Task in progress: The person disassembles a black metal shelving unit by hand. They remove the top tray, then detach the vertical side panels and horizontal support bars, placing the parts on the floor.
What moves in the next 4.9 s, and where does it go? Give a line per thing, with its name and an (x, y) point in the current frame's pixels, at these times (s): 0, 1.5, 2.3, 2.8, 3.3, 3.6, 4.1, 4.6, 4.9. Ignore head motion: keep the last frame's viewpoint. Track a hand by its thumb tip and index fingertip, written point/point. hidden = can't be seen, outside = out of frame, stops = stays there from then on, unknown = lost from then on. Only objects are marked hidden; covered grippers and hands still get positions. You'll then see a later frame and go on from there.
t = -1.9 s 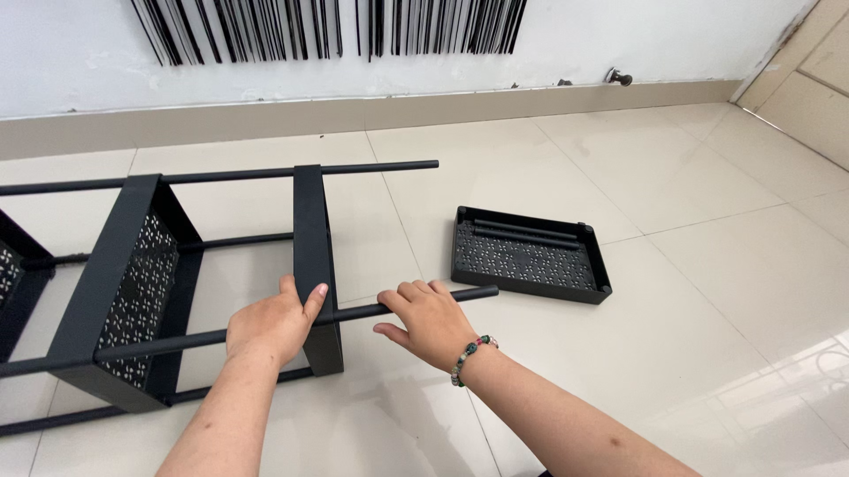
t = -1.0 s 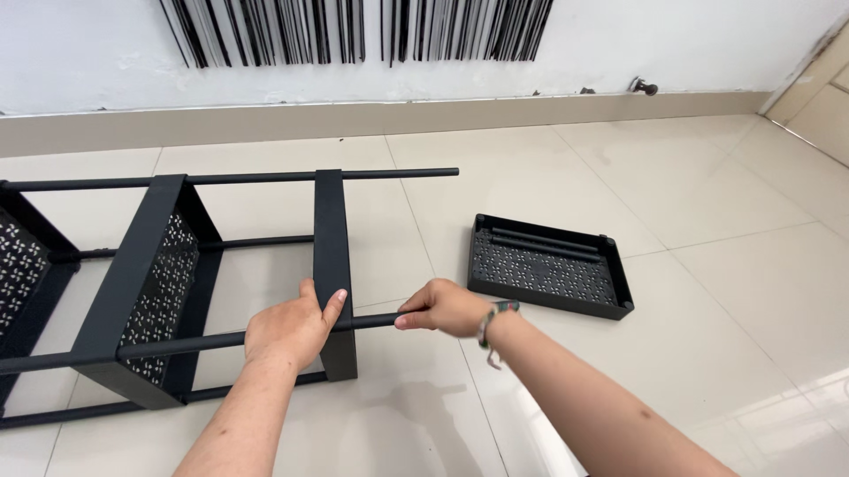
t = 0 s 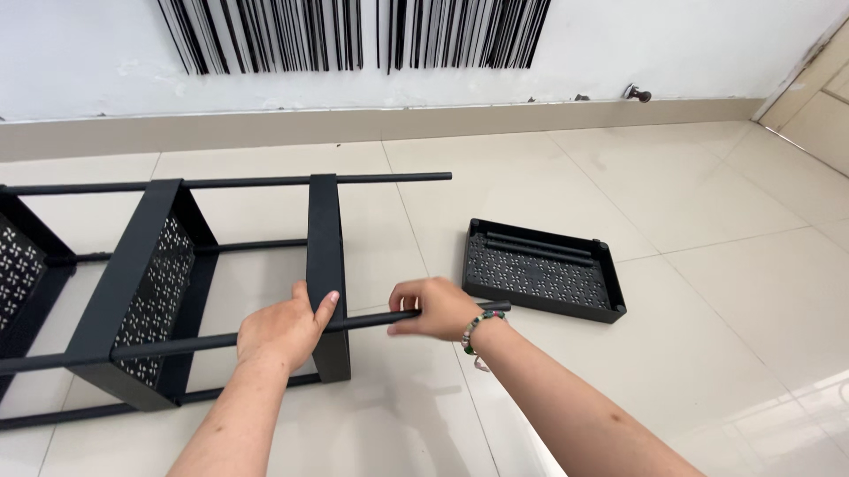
black shelving unit frame: (149, 289) (149, 289) (149, 289) (146, 291) (137, 298) (122, 307) (97, 316) (103, 305) (91, 309)
black support rod: (427, 314) (551, 281) (560, 285) stops
black support rod: (394, 178) (394, 178) (394, 178) (410, 147) (460, 194) (467, 225) (462, 258) (461, 263) (461, 271)
black perforated tray: (328, 272) (328, 272) (328, 272) (336, 259) (345, 286) (346, 295) (345, 284) (341, 288) (339, 290)
left hand: (332, 295)/(297, 296) (512, 268)/(491, 265) (364, 251)/(312, 196) (359, 293)/(310, 263) (382, 342)/(317, 296) (365, 319)/(314, 292) (372, 243)/(299, 210) (364, 259)/(302, 217) (367, 260)/(303, 219)
right hand: (390, 335)/(404, 322) (599, 295)/(599, 285) (525, 267)/(517, 262) (443, 223)/(425, 191) (398, 202)/(400, 185) (400, 238)/(401, 220) (402, 283)/(404, 264) (382, 292)/(423, 284) (379, 301)/(424, 294)

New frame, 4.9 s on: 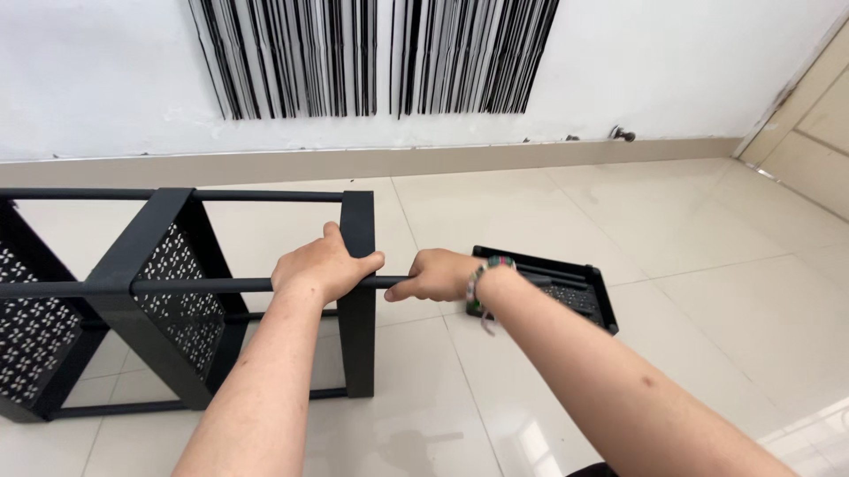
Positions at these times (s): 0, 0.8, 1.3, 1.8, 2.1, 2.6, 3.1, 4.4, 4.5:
black shelving unit frame: (166, 294) (169, 295) (169, 293) (170, 293) (171, 294) (170, 293) (170, 290) (195, 283) (190, 288)
right hand: (391, 299)/(428, 295) (393, 293)/(426, 283) (385, 285)/(422, 292) (390, 288)/(418, 296) (399, 289)/(427, 283) (391, 283)/(436, 307) (395, 281)/(432, 301) (402, 301)/(435, 286) (399, 297)/(438, 301)

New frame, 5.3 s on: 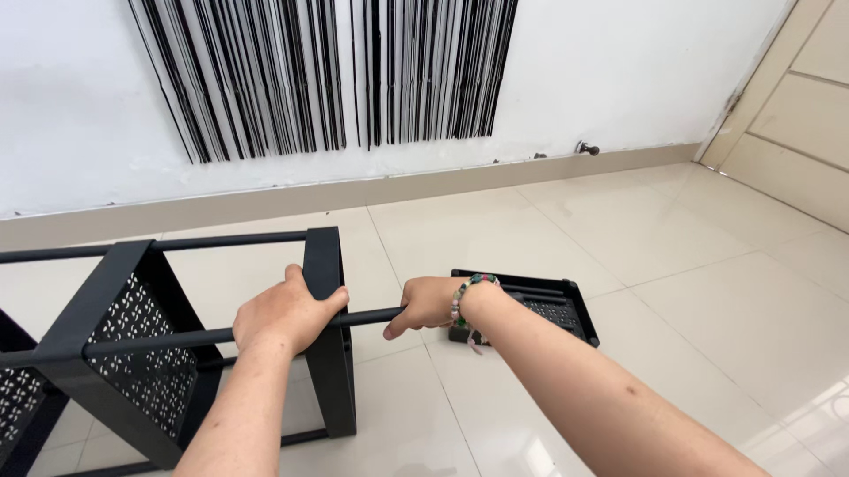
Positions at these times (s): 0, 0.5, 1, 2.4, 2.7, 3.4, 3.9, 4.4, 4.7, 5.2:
black shelving unit frame: (130, 347) (131, 347) (124, 346) (203, 325) (203, 325) (203, 325) (203, 325) (171, 331) (195, 325) (192, 327)
black support rod: (427, 311) (429, 310) (427, 300) (510, 299) (522, 307) (522, 299) (514, 310) stops
black perforated tray: (330, 331) (329, 330) (328, 326) (338, 321) (338, 321) (338, 321) (338, 321) (359, 314) (379, 311) (378, 310)
left hand: (345, 296)/(291, 274) (344, 294)/(291, 274) (342, 295)/(293, 281) (456, 303)/(452, 298) (472, 312)/(469, 308) (473, 297)/(467, 284) (373, 228)/(378, 216) (338, 310)/(333, 306) (367, 304)/(361, 297) (371, 309)/(358, 305)
right hand: (387, 339)/(422, 330) (386, 321)/(393, 314) (397, 322)/(398, 302) (491, 297)/(501, 318) (567, 315)/(564, 316) (560, 318)/(570, 307) (420, 277)/(418, 256) (341, 320)/(357, 248) (360, 324)/(394, 265) (363, 326)/(391, 268)

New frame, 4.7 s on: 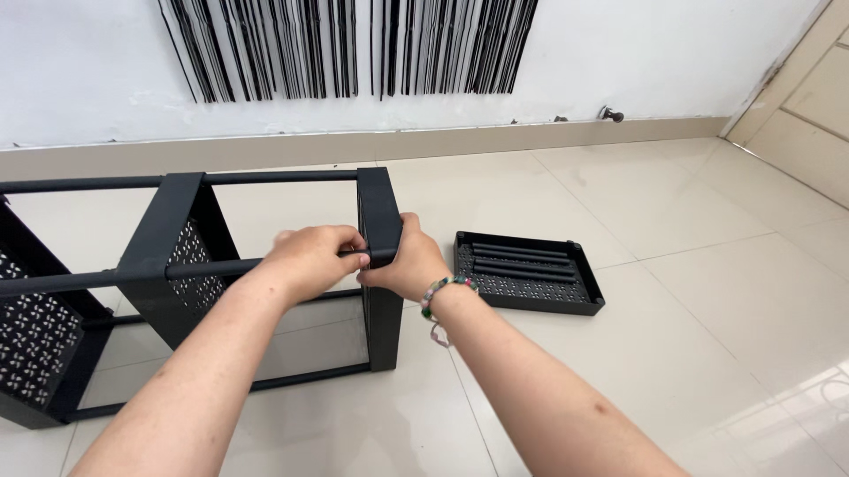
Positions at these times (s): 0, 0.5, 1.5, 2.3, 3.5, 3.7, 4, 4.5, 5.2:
black shelving unit frame: (183, 268) (179, 269) (181, 289) (195, 282) (233, 288) (233, 290) (227, 289) (221, 278) (225, 252)
black perforated tray: (381, 268) (379, 266) (382, 264) (384, 268) (379, 265) (379, 267) (389, 267) (382, 269) (385, 239)
left hand: (368, 258)/(362, 251) (372, 264)/(359, 259) (260, 214)/(219, 176) (201, 300)/(112, 245) (380, 316)/(362, 319) (384, 316)/(364, 316) (386, 348)/(380, 314) (313, 283)/(289, 250) (221, 306)/(171, 264)
right hand: (360, 278)/(399, 220) (363, 281)/(395, 223) (395, 220)/(390, 223) (371, 292)/(376, 273) (373, 326)/(404, 286) (375, 328)/(404, 288) (388, 319)/(415, 283) (392, 298)/(402, 277) (397, 287)/(401, 266)

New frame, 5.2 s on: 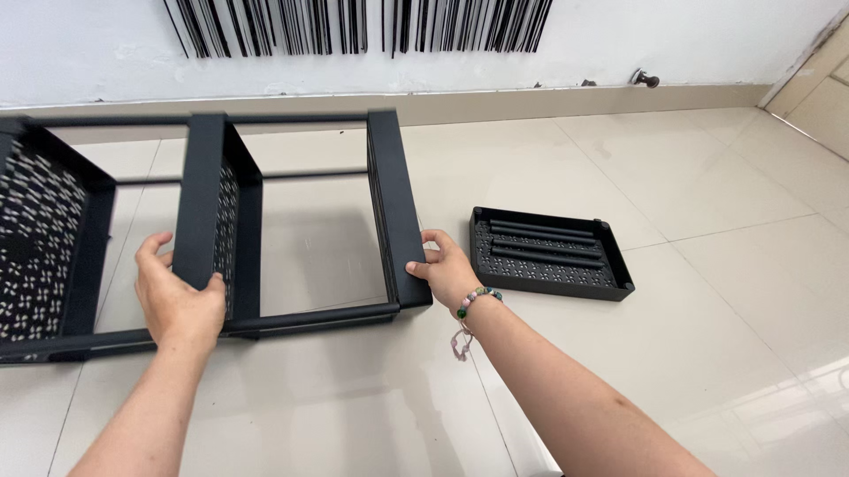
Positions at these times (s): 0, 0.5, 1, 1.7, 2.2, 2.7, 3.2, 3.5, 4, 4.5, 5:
black shelving unit frame: (219, 223) (203, 250) (207, 255) (176, 250) (175, 256) (192, 263) (186, 217) (194, 239) (215, 251) (208, 261) (209, 263)
black perforated tray: (397, 212) (411, 227) (421, 234) (418, 244) (417, 242) (415, 242) (412, 201) (400, 239) stops
left hand: (217, 282)/(160, 236) (257, 322)/(182, 301) (283, 351)/(247, 371) (408, 245)/(391, 228) (424, 254)/(396, 236) (203, 193)/(128, 138) (161, 225)/(102, 197) (208, 312)/(132, 302) (231, 332)/(223, 349) (385, 305)/(376, 292) (392, 306)/(374, 306)
right hand: (410, 266)/(414, 242) (430, 322)/(438, 297) (407, 250)/(447, 188) (395, 258)/(443, 187) (412, 260)/(450, 178) (431, 207)/(439, 187) (421, 223)/(426, 185) (413, 309)/(414, 267) (383, 314)/(422, 260) (380, 315)/(419, 268) (389, 310)/(429, 261)

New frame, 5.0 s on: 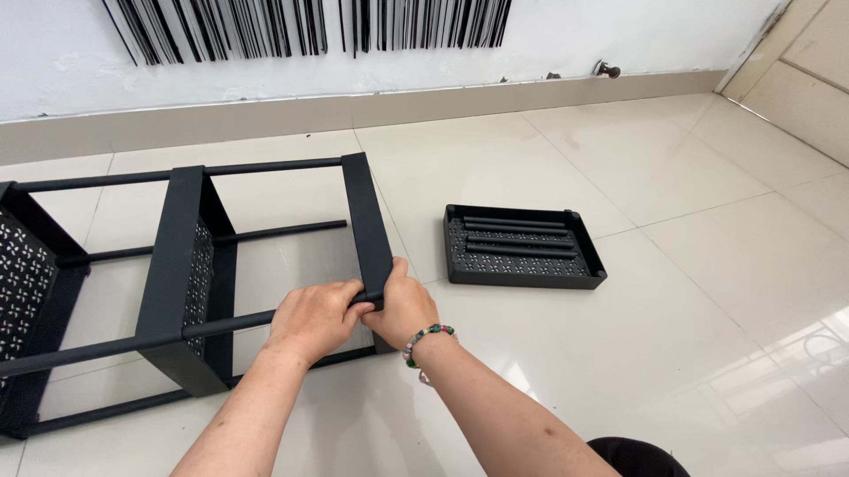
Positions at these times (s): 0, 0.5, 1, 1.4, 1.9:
black shelving unit frame: (188, 276) (152, 269) (163, 273) stops
black perforated tray: (370, 245) (384, 252) (401, 209) (496, 201) (514, 225)
left hand: (369, 306)/(353, 307) (342, 322)/(314, 321) (322, 198)/(292, 207) (391, 217)/(395, 226) (438, 238)/(422, 230)
right hand: (367, 310)/(404, 260) (406, 305)/(431, 265) (471, 277)/(472, 243) (600, 233)/(597, 196) (601, 247)/(595, 246)

